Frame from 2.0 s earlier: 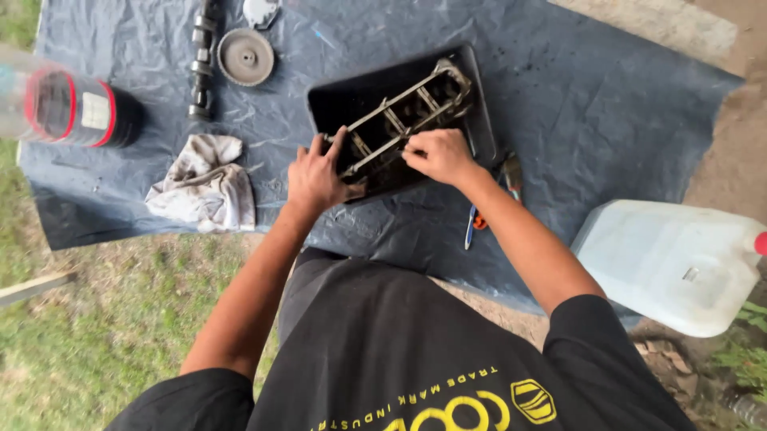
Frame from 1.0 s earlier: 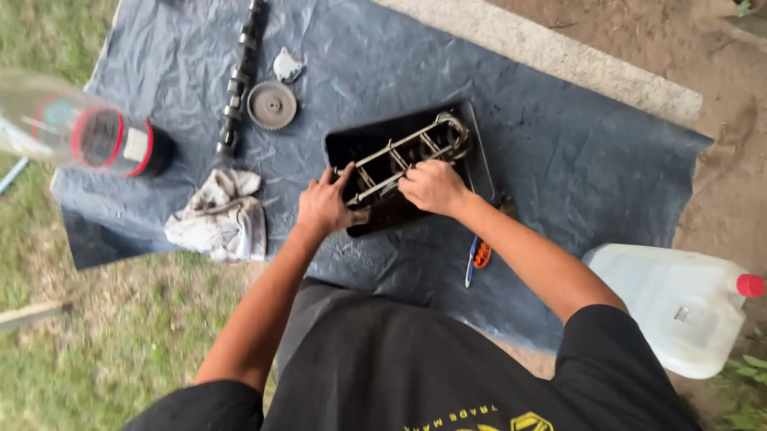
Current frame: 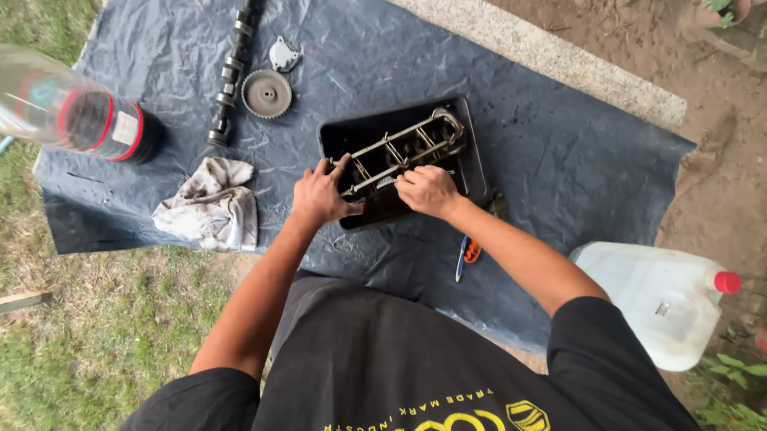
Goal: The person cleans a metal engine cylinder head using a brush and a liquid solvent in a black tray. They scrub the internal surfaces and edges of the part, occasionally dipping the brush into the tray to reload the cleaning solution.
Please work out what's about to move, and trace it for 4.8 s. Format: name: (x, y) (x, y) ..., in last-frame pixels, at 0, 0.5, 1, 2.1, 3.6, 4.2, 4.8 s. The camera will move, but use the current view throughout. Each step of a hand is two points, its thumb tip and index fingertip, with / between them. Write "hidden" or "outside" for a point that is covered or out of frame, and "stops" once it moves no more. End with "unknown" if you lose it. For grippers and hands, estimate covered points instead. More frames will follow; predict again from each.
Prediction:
small dark scrub brush: (391, 181) (391, 180) (397, 176) (411, 175) (429, 168) hidden hidden
right hand: (396, 184)/(405, 187) (398, 184)/(403, 184) (402, 180)/(415, 190) (416, 173)/(431, 182) (433, 170)/(440, 176) (415, 197)/(420, 198) (372, 198)/(377, 205)

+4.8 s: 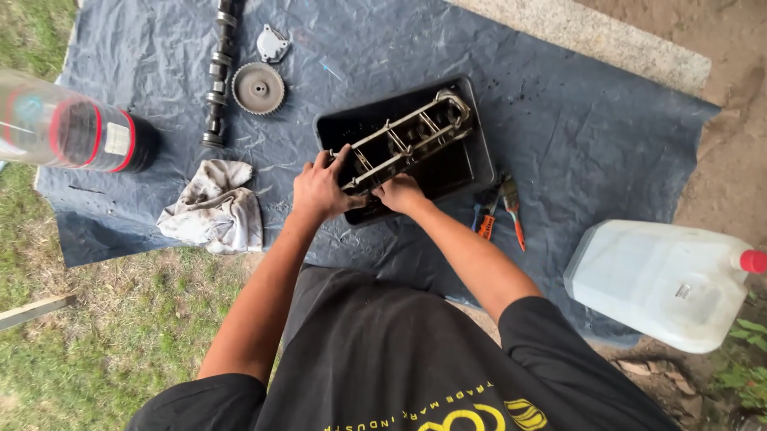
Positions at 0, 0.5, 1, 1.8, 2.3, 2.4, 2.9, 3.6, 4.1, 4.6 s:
small dark scrub brush: hidden (397, 186) (415, 161) (420, 160) (395, 178) (405, 171) (397, 179) (406, 169) (412, 163) (415, 162)
right hand: (375, 192)/(381, 198) (404, 192)/(409, 192) (419, 164)/(428, 169) (425, 165)/(431, 172) (394, 183)/(403, 192) (407, 175)/(416, 183) (402, 182)/(410, 189) (403, 169)/(416, 170) (415, 167)/(424, 173) (400, 178)/(411, 181)

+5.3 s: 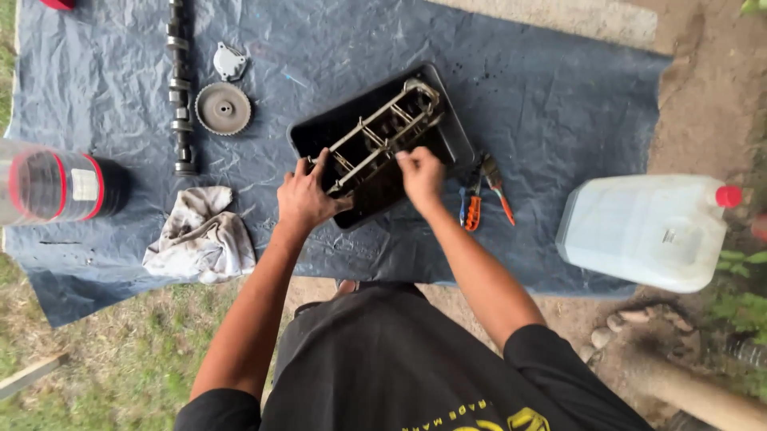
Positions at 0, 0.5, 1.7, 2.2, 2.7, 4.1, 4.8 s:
metal engine cylinder head: (378, 138) (379, 131) (379, 134) (381, 129) (383, 131) (345, 136) (362, 123)
small dark scrub brush: (397, 153) (411, 141) (436, 119) (436, 115) (443, 107) hidden (442, 149)
left hand: (358, 205)/(324, 150) (358, 200)/(325, 147) (359, 198)/(327, 147) (357, 193)/(327, 142) (357, 196)/(325, 144) (301, 197)/(286, 139) (352, 176)/(331, 108)
right hand: (401, 155)/(407, 163) (416, 142)/(426, 153) (440, 119)/(450, 128) (435, 117)/(446, 126) (444, 107)/(453, 120) (366, 188)/(372, 192) (447, 155)/(446, 152)

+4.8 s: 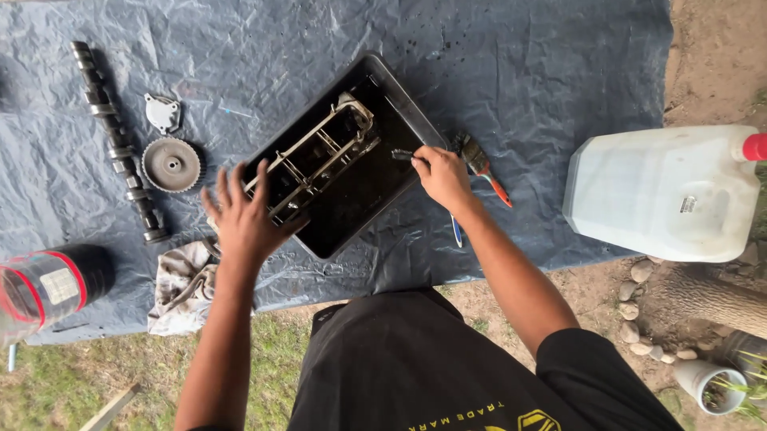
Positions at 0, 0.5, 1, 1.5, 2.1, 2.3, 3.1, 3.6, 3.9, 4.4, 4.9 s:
metal engine cylinder head: (304, 166) (299, 172) (291, 173) stops
small dark scrub brush: (409, 156) (364, 147) (364, 139) (359, 138) (362, 139) (362, 142) (356, 150) (362, 140) (354, 151) (368, 139) (365, 139)
left hand: (307, 225)/(265, 161) (329, 203)/(271, 133) (326, 201)/(292, 142) (326, 200)/(291, 141) (324, 202)/(292, 141) (322, 201)/(291, 142) (326, 204)/(292, 145) stops
right hand: (415, 162)/(415, 158) (362, 151)/(374, 143) (365, 144)/(376, 135) (359, 148)/(375, 137) (359, 149)/(373, 140) (357, 149)/(373, 143) (357, 155)/(370, 153) (361, 141)/(374, 139) (354, 154)/(366, 149) (368, 139)/(382, 140) (363, 143)/(378, 132)

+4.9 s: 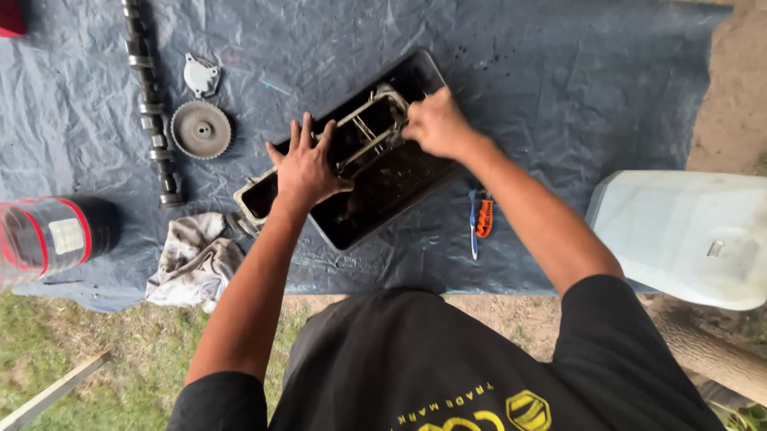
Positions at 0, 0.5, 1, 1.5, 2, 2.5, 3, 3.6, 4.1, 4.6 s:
small dark scrub brush: (401, 134) (407, 123) (424, 166) (410, 168) (396, 171) (406, 131) stops
right hand: (399, 137)/(416, 129) (407, 125)/(423, 116) (424, 165)/(436, 169) (346, 194)/(350, 190) (398, 173)/(407, 174) (406, 132)/(418, 130) (403, 132)/(415, 132) (409, 136)/(418, 139) (408, 132)/(417, 137) (404, 138)/(419, 134)

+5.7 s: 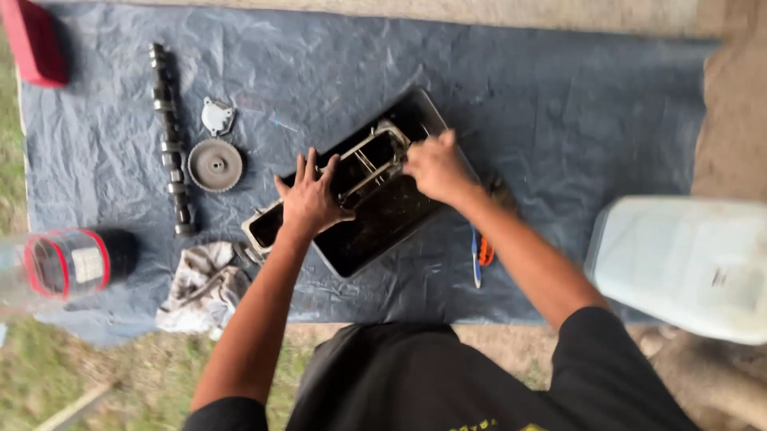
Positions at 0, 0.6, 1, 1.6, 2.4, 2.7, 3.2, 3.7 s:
small dark scrub brush: (403, 165) (417, 160) (439, 169) (371, 228) (452, 171) stops
orange-handled paintbrush: (503, 195) (503, 195) (503, 195) (503, 195) (504, 220) (515, 219) (583, 286) (363, 266)
left hand: (362, 219)/(336, 158) (342, 203)/(334, 144) (358, 216)/(333, 155) (353, 217)/(325, 146) (350, 263)/(349, 263) (345, 282)/(334, 266) (358, 298)/(343, 281) (333, 305)/(319, 289)
right hand: (396, 166)/(419, 169) (419, 157)/(434, 165) (440, 172)/(442, 170) (373, 229)/(372, 229) (515, 211)/(524, 205) (507, 227)/(515, 219) (562, 230)/(562, 226) (351, 220)/(353, 215)

